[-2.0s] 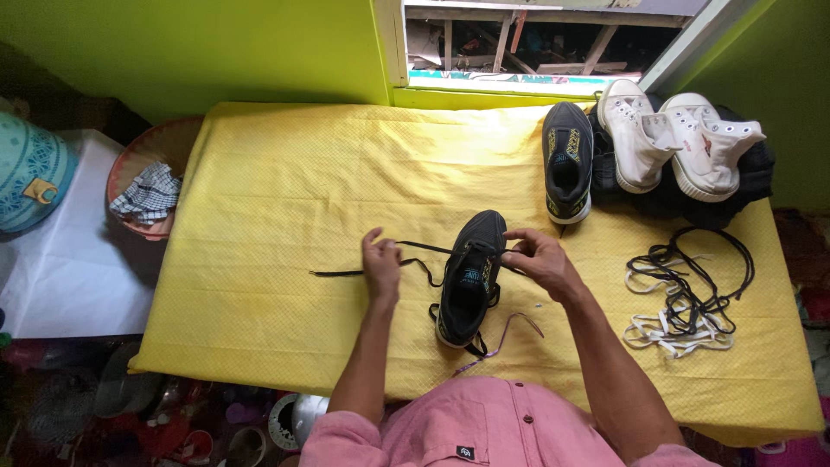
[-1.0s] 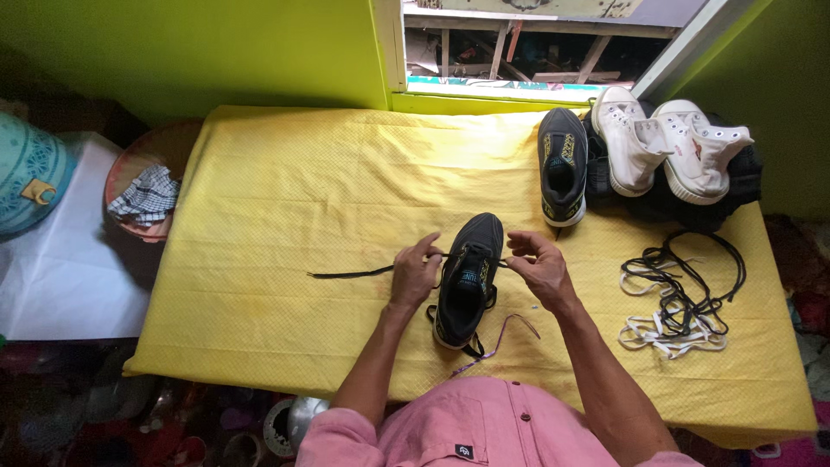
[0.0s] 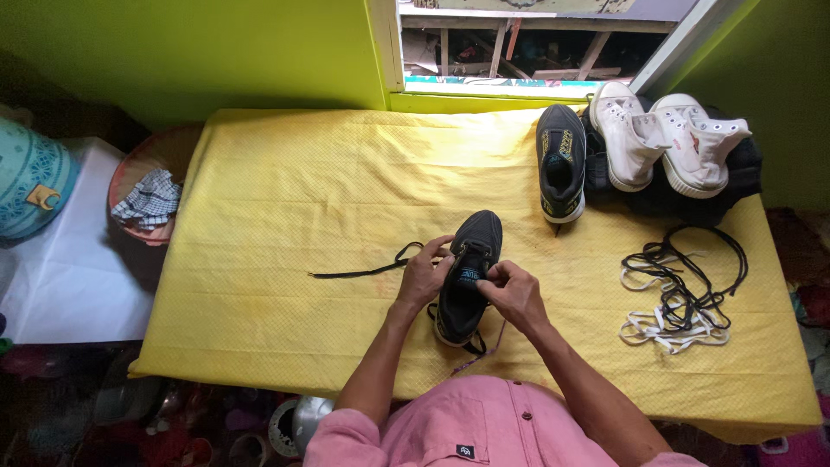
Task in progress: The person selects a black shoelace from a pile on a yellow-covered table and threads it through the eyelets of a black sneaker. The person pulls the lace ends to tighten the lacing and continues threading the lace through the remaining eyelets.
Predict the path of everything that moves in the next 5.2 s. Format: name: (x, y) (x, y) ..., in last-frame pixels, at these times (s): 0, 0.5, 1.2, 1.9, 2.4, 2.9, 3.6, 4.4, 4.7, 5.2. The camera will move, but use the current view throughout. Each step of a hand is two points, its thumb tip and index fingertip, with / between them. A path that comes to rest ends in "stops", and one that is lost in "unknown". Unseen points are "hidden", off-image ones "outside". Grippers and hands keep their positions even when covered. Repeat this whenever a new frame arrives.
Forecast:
black shoelace: (418, 249) (418, 266) (420, 260) (420, 261) (414, 257) (425, 274) (397, 243) (432, 251) (446, 245) (464, 252)
left hand: (453, 257)/(451, 236) (432, 279)/(433, 263) (445, 262)/(449, 258) (439, 269)/(439, 268) (447, 262)/(441, 243) (420, 276)/(419, 248) (354, 240)/(350, 217) (412, 225)/(408, 208) (433, 229)/(430, 211) (462, 247)/(465, 224)
right hand: (480, 283)/(491, 280) (489, 280)/(498, 280) (482, 289)/(492, 270) (486, 290)/(492, 272) (483, 289)/(489, 272) (485, 289)/(490, 272) (483, 286)/(489, 269) (473, 272)/(477, 251) (465, 269)/(465, 262) (489, 258)/(485, 249)

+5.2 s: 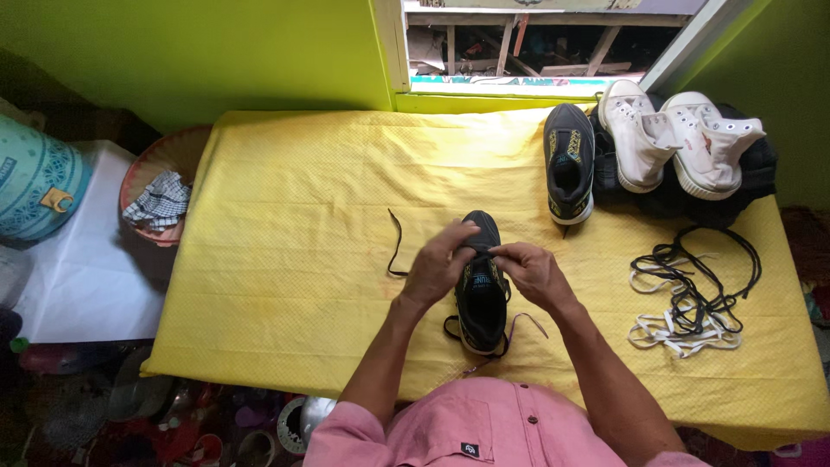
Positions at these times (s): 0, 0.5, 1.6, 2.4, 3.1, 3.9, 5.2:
black shoelace: (471, 256) (476, 259) (449, 241) (449, 240) (451, 240) (479, 256) (483, 255)
left hand: (469, 250)/(472, 227) (484, 263)/(487, 235) (481, 267)/(477, 240) (487, 266)/(479, 242) (485, 263)/(482, 238) (457, 263)/(457, 242) (463, 257)/(470, 236)
right hand: (496, 261)/(492, 253) (493, 265)/(503, 258) (501, 272)/(493, 266) (505, 273)/(499, 265) (499, 264)/(495, 266) (518, 266)/(521, 256) (507, 268)/(508, 263)

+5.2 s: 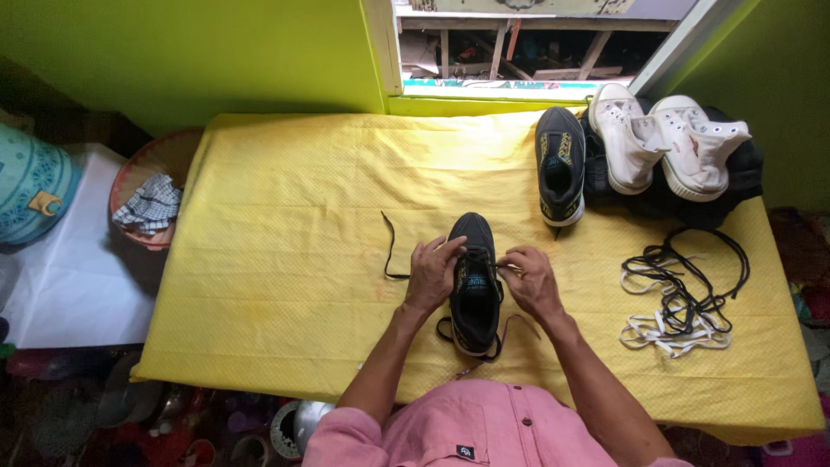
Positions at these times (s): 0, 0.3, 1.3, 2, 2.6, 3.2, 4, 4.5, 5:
left hand: (456, 259)/(463, 238) (445, 260)/(449, 236) (448, 272)/(444, 244) (457, 270)/(456, 245) (457, 270)/(456, 247) (457, 271)/(457, 249) (448, 271)/(439, 248) (419, 259)/(413, 238) (404, 243)/(401, 230)
right hand: (500, 270)/(501, 265) (536, 271)/(538, 267) (519, 274)/(521, 270) (493, 265)/(495, 261) (498, 264)/(498, 274) (494, 265)/(494, 268) (505, 263)/(505, 276) (527, 264)/(521, 274) (573, 250)/(559, 254)

